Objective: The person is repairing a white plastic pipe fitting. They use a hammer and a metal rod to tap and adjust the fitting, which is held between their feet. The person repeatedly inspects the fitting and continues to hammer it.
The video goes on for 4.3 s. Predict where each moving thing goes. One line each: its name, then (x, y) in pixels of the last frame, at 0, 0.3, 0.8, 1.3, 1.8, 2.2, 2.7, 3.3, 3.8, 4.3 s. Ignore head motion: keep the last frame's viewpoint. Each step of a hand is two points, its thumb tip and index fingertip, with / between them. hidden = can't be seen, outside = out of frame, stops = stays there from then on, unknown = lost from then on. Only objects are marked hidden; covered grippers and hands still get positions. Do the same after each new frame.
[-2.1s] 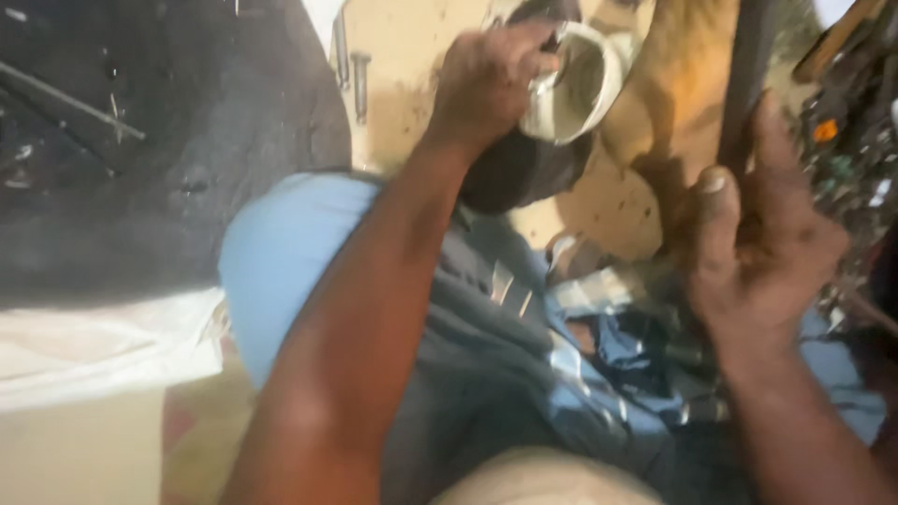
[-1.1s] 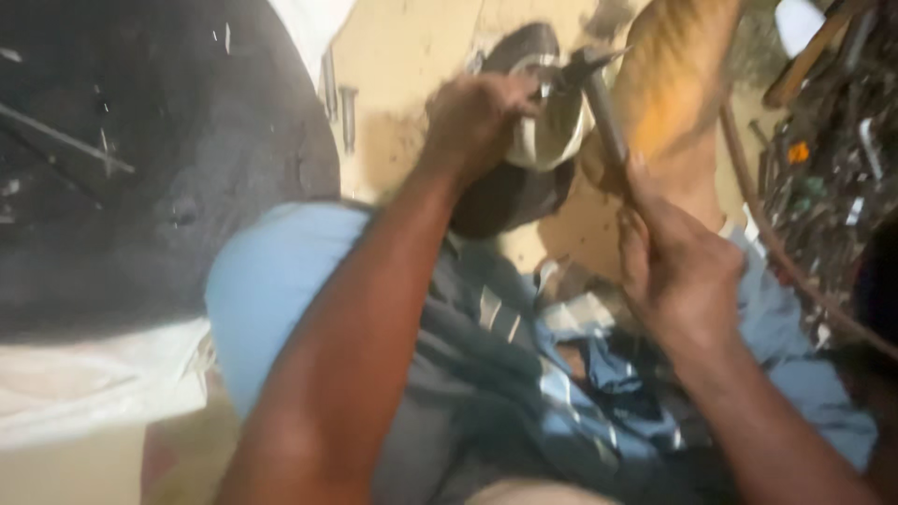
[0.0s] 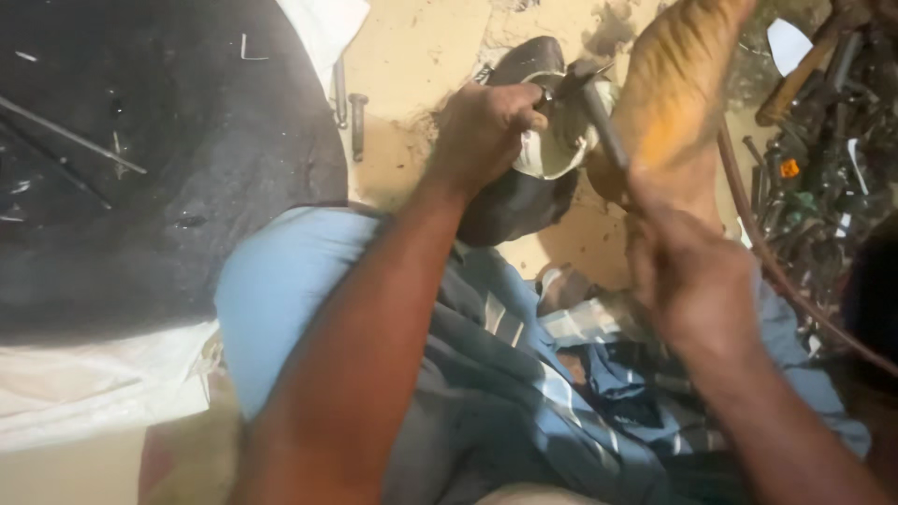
white pipe fitting: (557, 123) (564, 123) (551, 137) (560, 112) (584, 85) (568, 122) (593, 127) (633, 156) outside outside
small hammer: (606, 133) (639, 140) (622, 145) (607, 125) (706, 118) (664, 150) (521, 469) (530, 483) (530, 483) hidden
short metal rod: (543, 95) (549, 98) (536, 108) (554, 81) (573, 52) (545, 66) (507, 134) stops
left hand: (546, 92)/(546, 85) (550, 88)/(550, 84) (532, 96)/(544, 90) (567, 87)/(551, 90) (539, 98)/(553, 93) (526, 57)/(520, 40) (533, 134)/(515, 41) (608, 213)/(662, 96) outside outside
right hand: (651, 225)/(652, 199) (665, 201)/(672, 144) (658, 200)/(661, 146) (648, 212)/(650, 151) (667, 227)/(676, 159) (667, 253)/(692, 196) outside/(625, 504) (536, 444)/(575, 355) outside unknown

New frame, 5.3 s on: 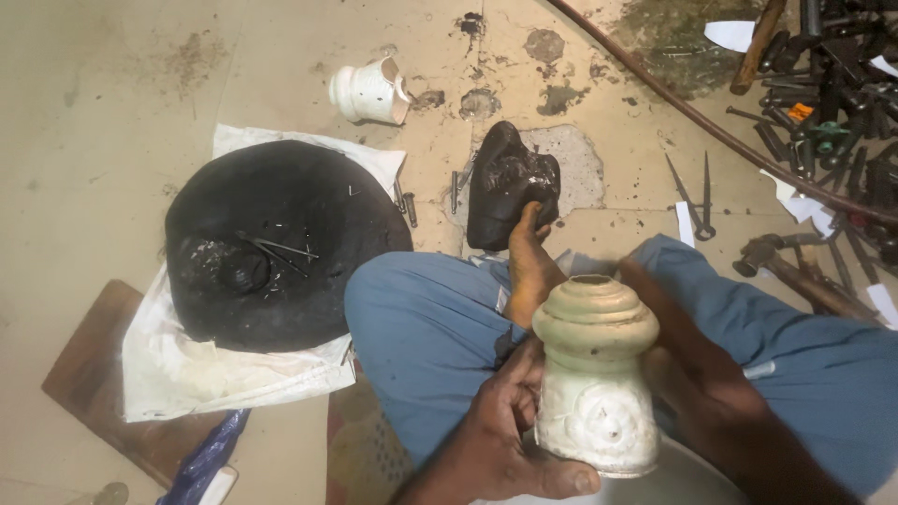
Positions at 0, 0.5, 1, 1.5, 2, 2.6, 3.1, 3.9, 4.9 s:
white pipe fitting: (595, 376) (584, 359) (592, 380) (562, 356) (615, 367) (656, 366) (613, 363) (590, 349) (598, 365)
left hand: (590, 479)/(585, 328) (594, 469)/(555, 316) (597, 492)/(554, 337) (594, 467)/(540, 304) (614, 439)/(614, 351) (598, 436)/(565, 300) (605, 386)/(585, 317) (602, 348)/(555, 258) (569, 403)/(519, 291)
right hand: (646, 382)/(628, 283) (670, 423)/(646, 328) (679, 443)/(645, 347) (634, 417)/(617, 328) (615, 377)/(598, 310) (635, 348)/(615, 297) (637, 347)/(616, 301) (641, 358)/(623, 318) (648, 381)/(631, 319)

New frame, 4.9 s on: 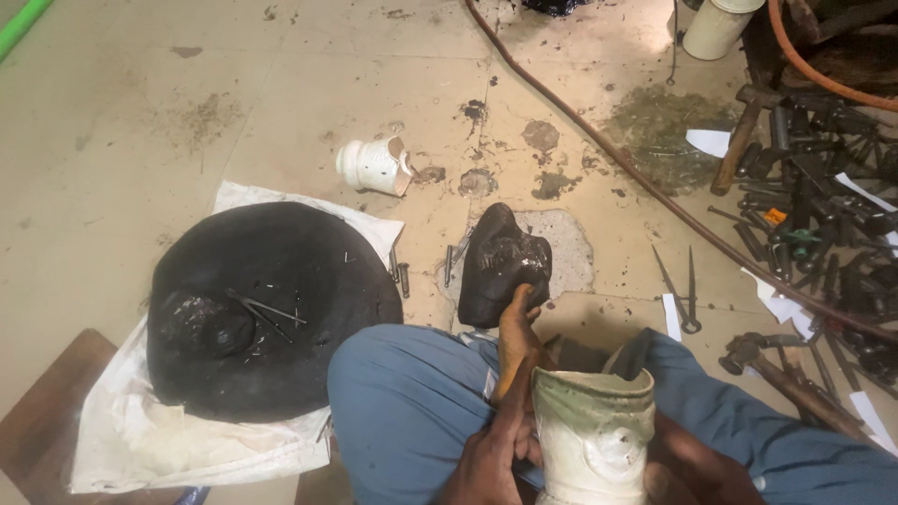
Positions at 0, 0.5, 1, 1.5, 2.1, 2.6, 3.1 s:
white pipe fitting: (592, 438) (600, 388) (567, 377) (582, 318) (477, 233) (487, 222) (495, 217)
left hand: (566, 480)/(516, 357) (563, 453)/(532, 336) (540, 374)/(524, 294) (511, 290)/(531, 256) (467, 243)/(461, 229) (474, 238)/(468, 215) (478, 236)/(468, 210)
right hand: (643, 460)/(624, 392) (613, 413)/(614, 336) (634, 419)/(629, 339) (585, 354)/(579, 274) (501, 241)/(477, 214) (511, 233)/(493, 196) (510, 240)/(503, 198)

